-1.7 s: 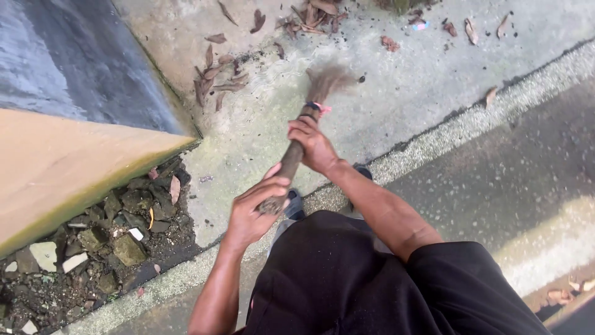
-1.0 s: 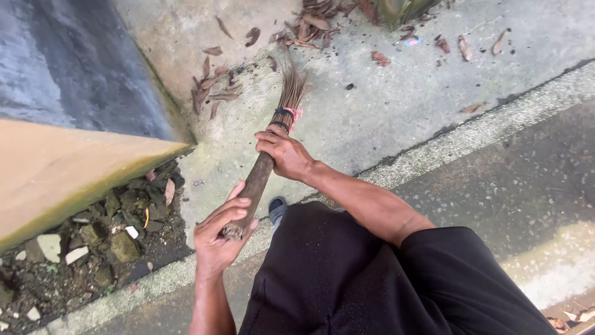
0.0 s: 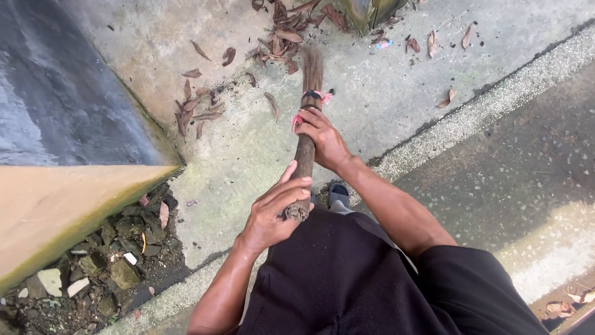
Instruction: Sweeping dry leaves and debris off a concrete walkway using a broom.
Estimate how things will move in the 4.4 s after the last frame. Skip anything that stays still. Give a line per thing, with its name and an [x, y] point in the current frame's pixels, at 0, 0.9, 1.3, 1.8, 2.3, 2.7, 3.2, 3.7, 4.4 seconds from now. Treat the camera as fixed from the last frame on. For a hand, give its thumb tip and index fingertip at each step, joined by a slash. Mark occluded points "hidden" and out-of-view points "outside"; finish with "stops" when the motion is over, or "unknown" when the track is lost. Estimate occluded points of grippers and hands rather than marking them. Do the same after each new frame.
stick broom with wooden handle: [307, 135] [352, 134] [447, 136] [366, 128] [452, 88] [437, 99] [422, 78] [403, 120] [394, 128]
left hand: [316, 207]/[312, 196] [324, 205]/[325, 190] [430, 176]/[438, 156] [388, 196]/[385, 182] [452, 142]/[456, 122] [451, 182]/[462, 164] [438, 134]/[444, 113] [416, 184]/[414, 168] [397, 191]/[391, 176]
right hand: [300, 139]/[296, 132] [349, 137]/[343, 129] [431, 145]/[431, 135] [345, 143]/[342, 134] [429, 102]/[430, 93] [415, 119]/[412, 111] [403, 96]/[403, 89] [388, 136]/[383, 131] [383, 136]/[379, 132]

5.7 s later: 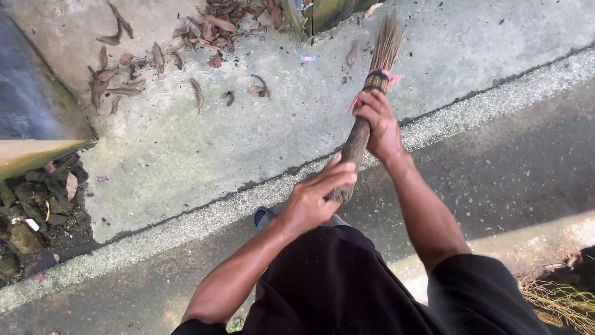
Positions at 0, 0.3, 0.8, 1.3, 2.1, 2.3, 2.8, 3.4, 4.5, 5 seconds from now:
stick broom with wooden handle: [366, 116] [361, 89] [360, 79] [351, 108] [305, 147] [270, 168] [228, 185] [170, 223] [69, 199] [20, 159]
left hand: [340, 191]/[351, 180] [355, 148]/[364, 131] [346, 138]/[360, 120] [338, 177]/[344, 164] [299, 213]/[298, 200] [263, 249]/[266, 240] [231, 259]/[221, 248] [161, 303]/[146, 293] [26, 291]/outside outside
right hand: [354, 125]/[353, 115] [355, 99]/[352, 93] [352, 89]/[349, 84] [346, 118]/[341, 112] [306, 153]/[302, 148] [274, 172]/[266, 168] [235, 182]/[227, 179] [190, 212]/[179, 214] [117, 188]/[93, 198] [75, 154]/[50, 155]

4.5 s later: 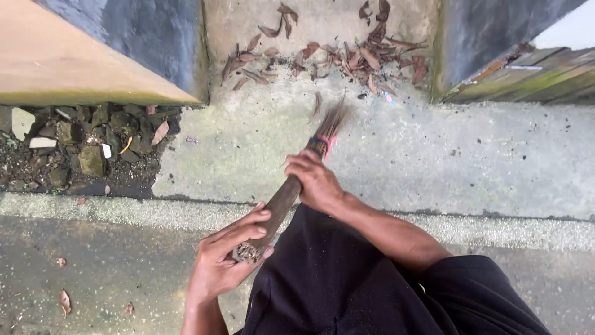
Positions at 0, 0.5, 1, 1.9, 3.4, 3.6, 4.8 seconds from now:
stick broom with wooden handle: [297, 177] [264, 122] [209, 110] [163, 96] [295, 109] [325, 118] [390, 145]
left hand: [273, 254]/[266, 234] [233, 185]/[224, 169] [166, 154]/[158, 138] [115, 148]/[107, 135] [258, 147]/[257, 131] [286, 158]/[290, 140] [360, 184]/[371, 170]
right hand: [303, 177]/[286, 178] [272, 129]/[260, 123] [232, 120]/[219, 111] [199, 111]/[181, 107] [299, 123]/[292, 116] [323, 129]/[319, 121] [375, 151]/[376, 144]

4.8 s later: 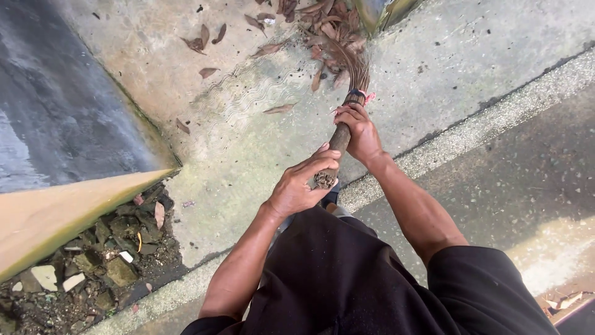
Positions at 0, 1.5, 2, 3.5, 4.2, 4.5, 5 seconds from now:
stick broom with wooden handle: [347, 121] [358, 133] [418, 137] [529, 203] outside outside outside
left hand: [338, 181]/[339, 165] [382, 201]/[377, 190] [444, 239]/[442, 222] [588, 286]/[587, 278] outside outside outside
right hand: [340, 129]/[337, 124] [341, 133]/[337, 130] [393, 143]/[385, 139] [482, 201]/[482, 199] [581, 150]/[586, 144] outside [580, 109]/[591, 100]

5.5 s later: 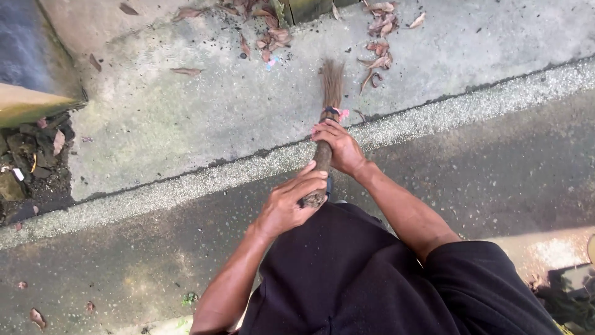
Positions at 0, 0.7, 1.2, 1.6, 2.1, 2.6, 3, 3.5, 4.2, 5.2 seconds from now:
stick broom with wooden handle: [326, 138] [344, 232] [422, 181] [471, 126] [521, 71] [516, 51] [473, 29] [587, 8] [490, 13] [552, 10]
left hand: [329, 199]/[327, 185] [352, 320]/[352, 317] [432, 268]/[436, 258] [505, 183]/[508, 168] [560, 146]/[579, 132] [531, 109]/[550, 87] [505, 91]/[524, 73] outside [538, 51]/[542, 33] outside
right hand: [319, 149]/[313, 140] [335, 227]/[328, 223] [400, 181]/[394, 173] [433, 143]/[432, 134] [472, 92]/[477, 81] [474, 80]/[476, 69] [428, 65]/[434, 46] [530, 43]/[532, 32] [450, 48]/[452, 37] [502, 44]/[501, 31]

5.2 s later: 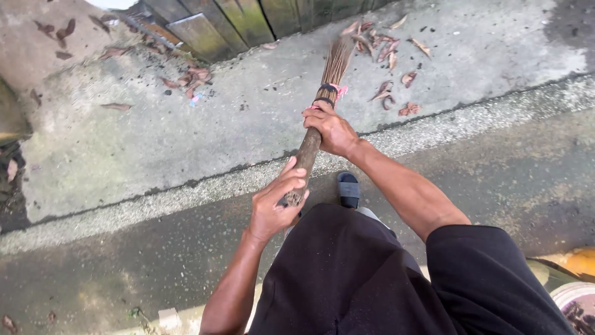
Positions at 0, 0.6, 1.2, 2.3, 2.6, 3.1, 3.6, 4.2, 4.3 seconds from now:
stick broom with wooden handle: [316, 128] [371, 117] [402, 155] [494, 273] [544, 233] outside outside outside outside
left hand: [312, 194]/[307, 182] [372, 178]/[374, 164] [406, 223]/[414, 210] outside outside outside outside outside outside
right hand: [314, 135]/[304, 129] [358, 127]/[357, 120] [383, 162]/[383, 154] [448, 259]/[452, 252] [495, 233]/[496, 228] outside [567, 163]/[577, 153] [592, 130]/outside [582, 134]/outside

